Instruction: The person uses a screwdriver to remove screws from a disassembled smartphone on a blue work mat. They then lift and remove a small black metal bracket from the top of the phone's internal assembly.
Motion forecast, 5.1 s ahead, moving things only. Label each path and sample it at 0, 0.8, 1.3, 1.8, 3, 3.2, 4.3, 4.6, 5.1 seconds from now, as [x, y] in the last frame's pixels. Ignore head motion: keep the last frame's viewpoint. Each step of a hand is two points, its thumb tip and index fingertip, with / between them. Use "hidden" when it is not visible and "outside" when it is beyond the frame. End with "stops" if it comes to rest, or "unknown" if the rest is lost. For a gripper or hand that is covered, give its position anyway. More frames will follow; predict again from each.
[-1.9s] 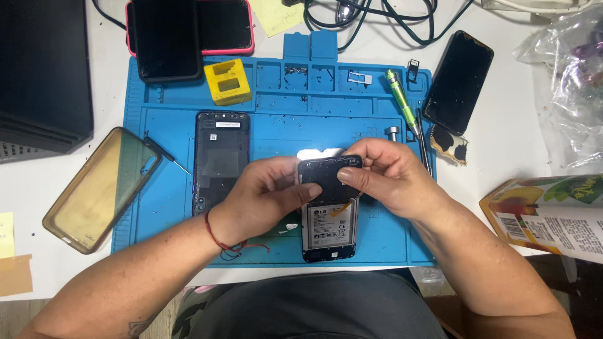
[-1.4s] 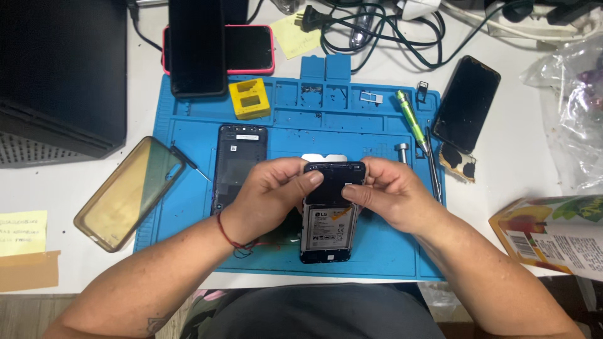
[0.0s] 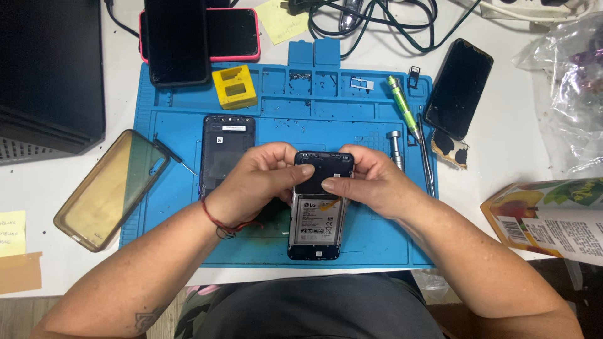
small black bracket cover: [323, 173] [322, 170] [320, 174] [320, 175] [323, 176] [327, 174] [326, 181] stops
left hand: [311, 168]/[304, 173] [307, 165]/[311, 164] [317, 179]/[311, 174] [313, 177]/[308, 174] [306, 171]/[305, 171] [304, 167]/[312, 173] [309, 183]/[308, 187] [313, 183]/[316, 186] [307, 173]/[318, 174]
right hand: [322, 185]/[324, 177] [334, 181]/[324, 162] [336, 185]/[323, 166] [337, 166]/[325, 169] [333, 182]/[321, 177] [335, 182]/[325, 174] [331, 183]/[327, 180] [328, 174]/[328, 168] [325, 176]/[327, 169]

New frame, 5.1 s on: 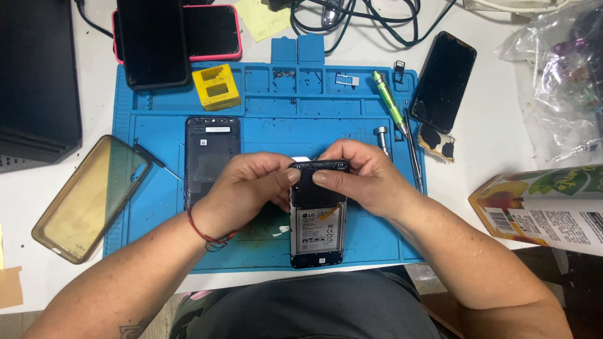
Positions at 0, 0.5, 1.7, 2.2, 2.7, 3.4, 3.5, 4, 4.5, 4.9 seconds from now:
small black bracket cover: [318, 184] [319, 184] [321, 180] [322, 179] [322, 180] [313, 177] [314, 177] [329, 182] [327, 177] [361, 129]
left hand: [295, 173]/[306, 174] [299, 176]/[302, 184] [303, 173]/[304, 183] [298, 172]/[309, 177] [298, 184]/[310, 176] [289, 181]/[306, 172] [289, 181]/[306, 173] [292, 191]/[304, 175] [299, 185]/[304, 175] [294, 177]/[296, 173]
right hand: [313, 177]/[315, 169] [318, 173]/[313, 169] [309, 184]/[320, 175] [305, 186]/[316, 176] [303, 185]/[318, 177] [308, 198]/[304, 156] [310, 197]/[307, 159] [331, 196]/[336, 194] [330, 182]/[331, 192] [366, 132]/[358, 136]

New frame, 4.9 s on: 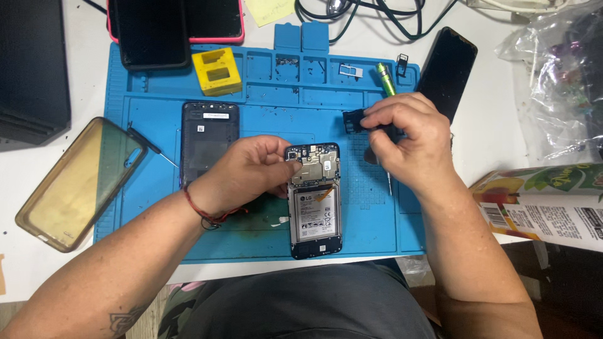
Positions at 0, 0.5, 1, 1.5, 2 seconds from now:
small black bracket cover: [367, 121] [357, 130] [352, 133] stops
left hand: [297, 168]/[299, 164] [290, 169]/[308, 155] [289, 170]/[309, 154] [286, 171]/[300, 144] [289, 167]/[301, 146]
right hand: [372, 124]/[365, 127] [361, 132]/[354, 134] [348, 143]/[341, 138] [339, 155]/[332, 142] [338, 148]/[325, 139]

